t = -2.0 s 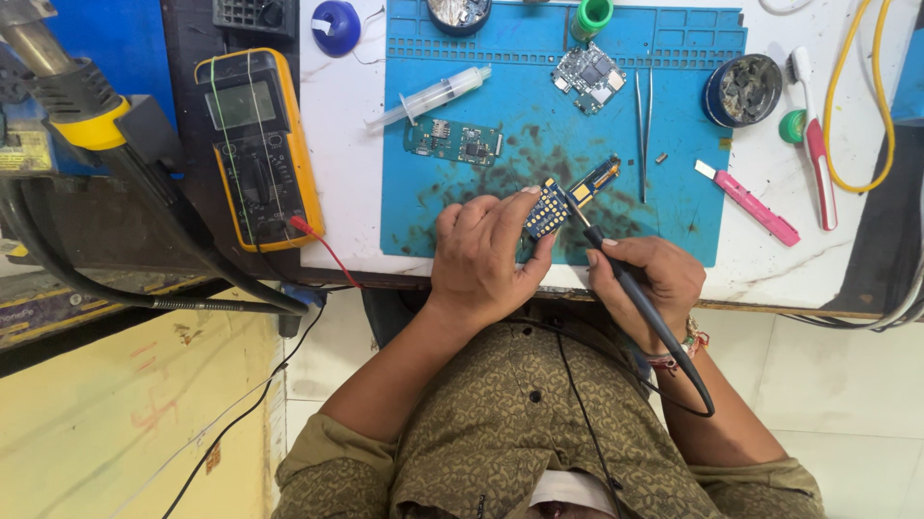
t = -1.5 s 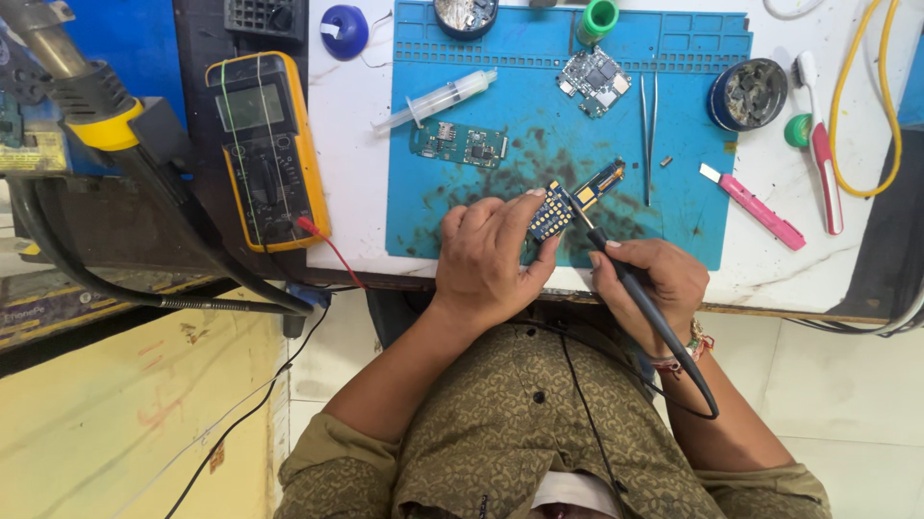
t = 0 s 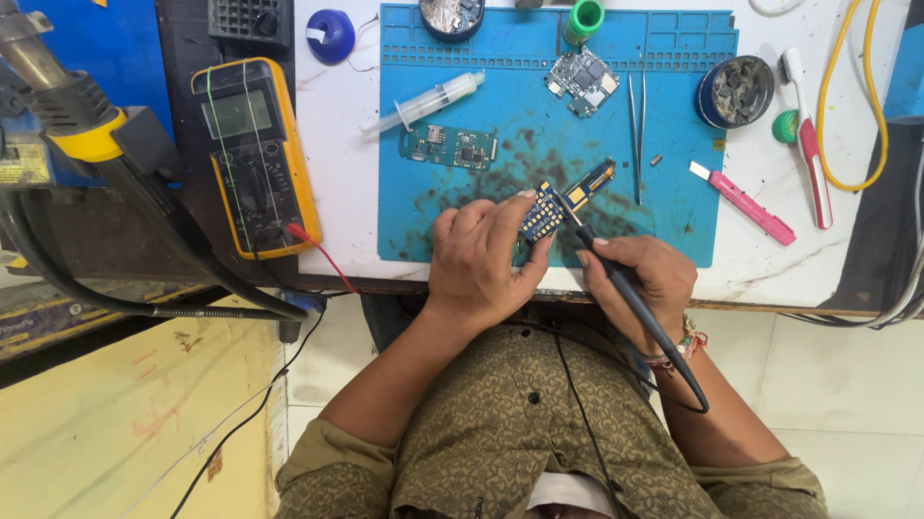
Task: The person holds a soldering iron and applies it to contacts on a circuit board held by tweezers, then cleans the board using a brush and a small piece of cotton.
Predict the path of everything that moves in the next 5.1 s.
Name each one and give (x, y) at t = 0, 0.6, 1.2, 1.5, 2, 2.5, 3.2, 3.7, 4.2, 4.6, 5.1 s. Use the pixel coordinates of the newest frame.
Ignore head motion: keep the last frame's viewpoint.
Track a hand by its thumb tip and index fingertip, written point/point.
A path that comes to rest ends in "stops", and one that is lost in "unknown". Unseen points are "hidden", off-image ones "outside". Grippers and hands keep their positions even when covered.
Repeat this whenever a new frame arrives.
black soldering iron: (627, 291) (626, 292) (626, 289) (635, 288) (644, 285) (636, 290) (631, 289) (630, 288) (630, 291) stops
left hand: (542, 240)/(529, 193) (543, 241)/(528, 195) (544, 242)/(529, 195) (551, 245)/(529, 196) (560, 258)/(541, 188) (566, 263)/(534, 171) stops
right hand: (585, 256)/(602, 244) (582, 257)/(600, 245) (585, 254)/(605, 242) (600, 248)/(619, 239) (613, 246)/(630, 235) (594, 254)/(609, 244) (589, 252)/(607, 243) (589, 254)/(605, 245) (586, 257)/(602, 247) (583, 261)/(599, 252) (581, 264)/(596, 253)

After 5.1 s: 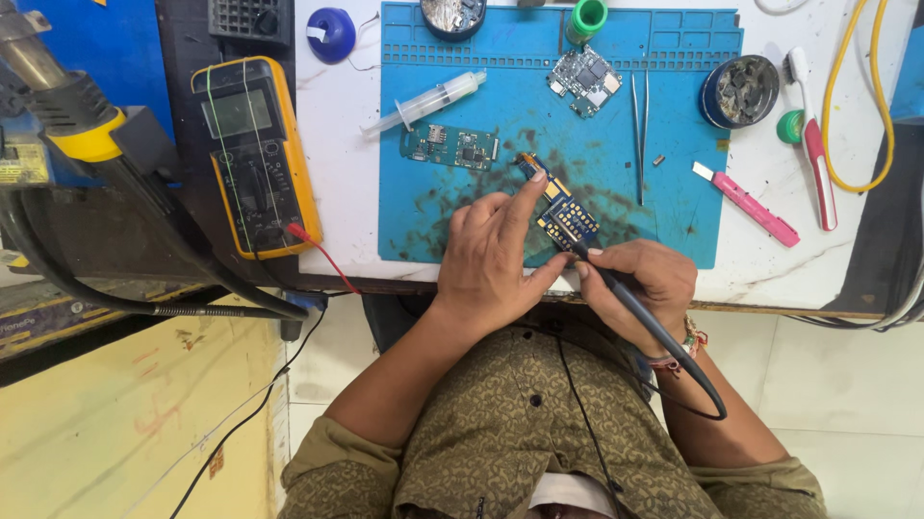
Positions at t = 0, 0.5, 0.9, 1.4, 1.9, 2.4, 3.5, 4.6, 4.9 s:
black soldering iron: (627, 297) (625, 297) (625, 296) (626, 297) (657, 291) (652, 291) (635, 283) stops
blue circuit board with gold pads: (562, 209) (561, 209) (560, 209) (562, 210) (558, 210) (566, 181) stops
right hand: (582, 265)/(597, 254) (583, 265)/(597, 253) (583, 265)/(596, 254) (583, 267)/(595, 254) (634, 260)/(651, 248) (618, 252)/(634, 242) (593, 244)/(607, 237) stops

